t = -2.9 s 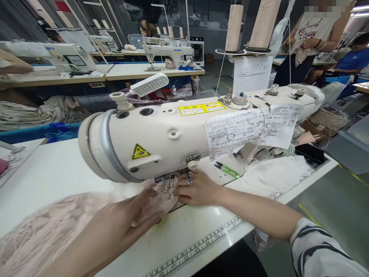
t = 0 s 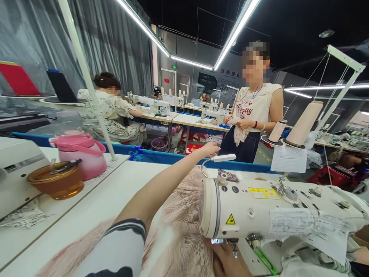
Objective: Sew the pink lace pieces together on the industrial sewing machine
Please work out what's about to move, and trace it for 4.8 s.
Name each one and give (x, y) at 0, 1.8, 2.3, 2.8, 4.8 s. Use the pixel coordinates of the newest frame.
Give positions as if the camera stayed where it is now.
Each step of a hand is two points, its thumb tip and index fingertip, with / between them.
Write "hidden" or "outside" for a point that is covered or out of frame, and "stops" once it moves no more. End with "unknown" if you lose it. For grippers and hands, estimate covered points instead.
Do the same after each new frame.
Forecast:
pale pink lace cup piece: (242, 132) (219, 131) (160, 140) hidden (162, 163)
left hand: (221, 146)/(219, 147) (215, 137)/(214, 137) (175, 148)/(178, 152) (146, 248)/(147, 260) (168, 142)/(168, 144)

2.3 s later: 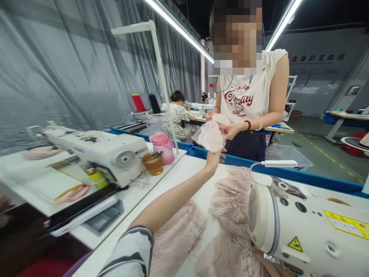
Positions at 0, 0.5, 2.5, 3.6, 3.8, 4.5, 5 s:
green thread snips: outside outside outside outside outside outside (215, 185)
pale pink lace cup piece: (211, 137) hidden (212, 158) (215, 169) (224, 177) (206, 179) (187, 176)
left hand: (223, 145)/(225, 149) (204, 227)/(204, 236) (216, 139)/(216, 141) (229, 158)/(228, 157) (230, 161)/(232, 158) (221, 161)/(221, 163) (209, 156)/(207, 160)

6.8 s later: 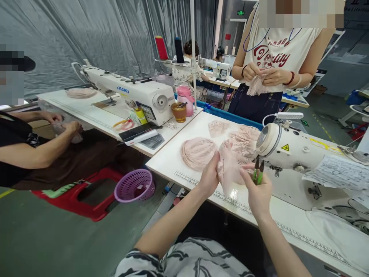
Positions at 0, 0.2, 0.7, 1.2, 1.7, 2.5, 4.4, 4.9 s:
green thread snips: (258, 172) (253, 175) (252, 178) (264, 182) (267, 190) (267, 192) (259, 182) (245, 187)
pale pink lace cup piece: (229, 168) (235, 172) (238, 200) (239, 190) (242, 193) (240, 196) (228, 202) (219, 198)
left hand: (220, 149)/(229, 143) (227, 154)/(236, 151) (244, 182)/(240, 174) (241, 178)/(240, 179) (245, 177)/(241, 185) (244, 178)/(239, 187) (241, 187)/(236, 193) unknown
right hand: (239, 169)/(241, 169) (238, 177)/(240, 176) (246, 178)/(237, 173) (250, 183)/(249, 181) (253, 187)/(254, 178) (253, 186)/(254, 185) (251, 182)/(252, 188) unknown

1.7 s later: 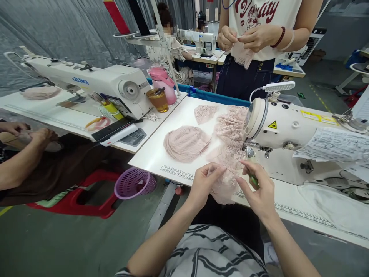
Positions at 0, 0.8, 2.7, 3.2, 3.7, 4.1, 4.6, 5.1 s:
green thread snips: (253, 178) (253, 179) (244, 170) (228, 178) (214, 185) (247, 189) (258, 200) (368, 256)
pale pink lace cup piece: (225, 185) (223, 189) (211, 195) (202, 193) (194, 191) (201, 210) (227, 210) (244, 197)
left hand: (227, 168)/(224, 176) (227, 168)/(222, 179) (224, 178)/(220, 185) unknown
right hand: (237, 177)/(238, 166) (237, 175)/(238, 174) (235, 171)/(237, 177) unknown

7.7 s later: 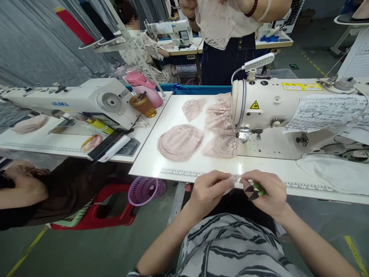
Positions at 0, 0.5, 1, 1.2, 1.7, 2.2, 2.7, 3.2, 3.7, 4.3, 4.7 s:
green thread snips: (255, 187) (253, 182) (254, 184) (252, 185) (253, 185) (259, 187) (253, 180) (261, 187) (261, 174) (295, 169) (269, 187)
pale pink lace cup piece: (232, 183) (230, 187) (233, 185) (232, 186) (234, 185) (233, 183) (231, 193) (231, 184) (229, 200) (226, 204) (234, 192)
left hand: (226, 182)/(235, 187) (224, 184)/(236, 183) (226, 186)/(235, 187) (228, 189)/(235, 189) (230, 190)/(235, 191) (231, 196)/(235, 194) (229, 189)/(234, 188) (228, 184)/(231, 181) (237, 188)/(232, 189) (235, 185)/(239, 188) (242, 186)/(243, 189)
right hand: (247, 182)/(239, 181) (237, 178)/(237, 180) (239, 182)/(237, 181) (237, 182)/(235, 181) (239, 184)/(238, 182) (241, 190)/(245, 191) (242, 177)/(246, 179) (249, 188)/(250, 191) (248, 172)/(254, 181) (275, 168)/(274, 172) (259, 186)/(265, 191)

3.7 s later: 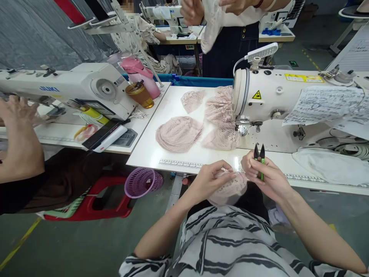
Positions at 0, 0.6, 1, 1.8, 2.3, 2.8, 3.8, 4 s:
green thread snips: (261, 162) (292, 156) (267, 175) (271, 156) (306, 156) (291, 150) (281, 162) (292, 160)
pale pink lace cup piece: (228, 187) (226, 190) (233, 180) (238, 184) (241, 177) (252, 182) (248, 170) (242, 168)
left hand: (236, 175)/(231, 177) (234, 172)/(238, 176) (241, 174)/(242, 177) (245, 175)/(241, 181) (235, 174)/(234, 179) (258, 175)/(256, 179) (250, 164)/(250, 169) (246, 164)/(248, 162)
right hand: (248, 159)/(253, 168) (273, 156)/(273, 160) (257, 174)/(263, 179) (264, 146)/(264, 160) (298, 141)/(298, 160) (284, 140)/(283, 155) (262, 165)/(266, 165) (271, 158)/(282, 169)

